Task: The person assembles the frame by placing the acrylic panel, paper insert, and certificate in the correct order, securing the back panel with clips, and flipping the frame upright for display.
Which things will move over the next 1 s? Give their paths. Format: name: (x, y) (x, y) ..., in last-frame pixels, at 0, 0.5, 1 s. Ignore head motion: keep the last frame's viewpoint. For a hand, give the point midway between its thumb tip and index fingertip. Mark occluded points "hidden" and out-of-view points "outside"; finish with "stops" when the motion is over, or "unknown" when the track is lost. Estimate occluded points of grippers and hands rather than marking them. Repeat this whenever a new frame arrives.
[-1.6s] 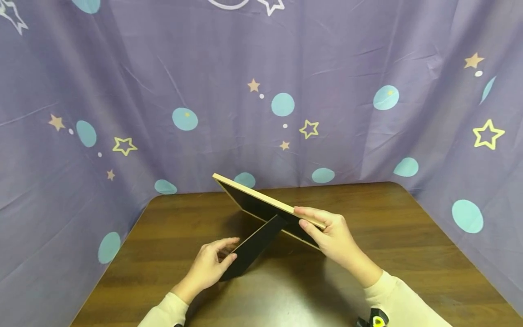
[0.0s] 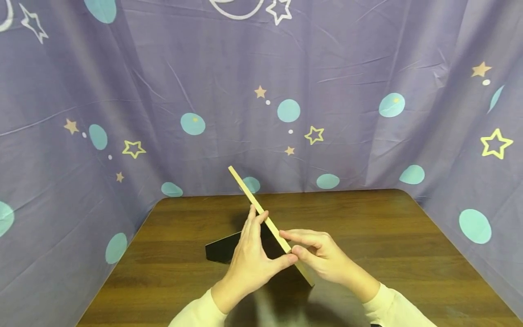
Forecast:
wooden certificate frame: (270, 227) (267, 220) (274, 215)
left hand: (276, 232) (261, 231) (253, 232)
right hand: (281, 242) (267, 246) (262, 255)

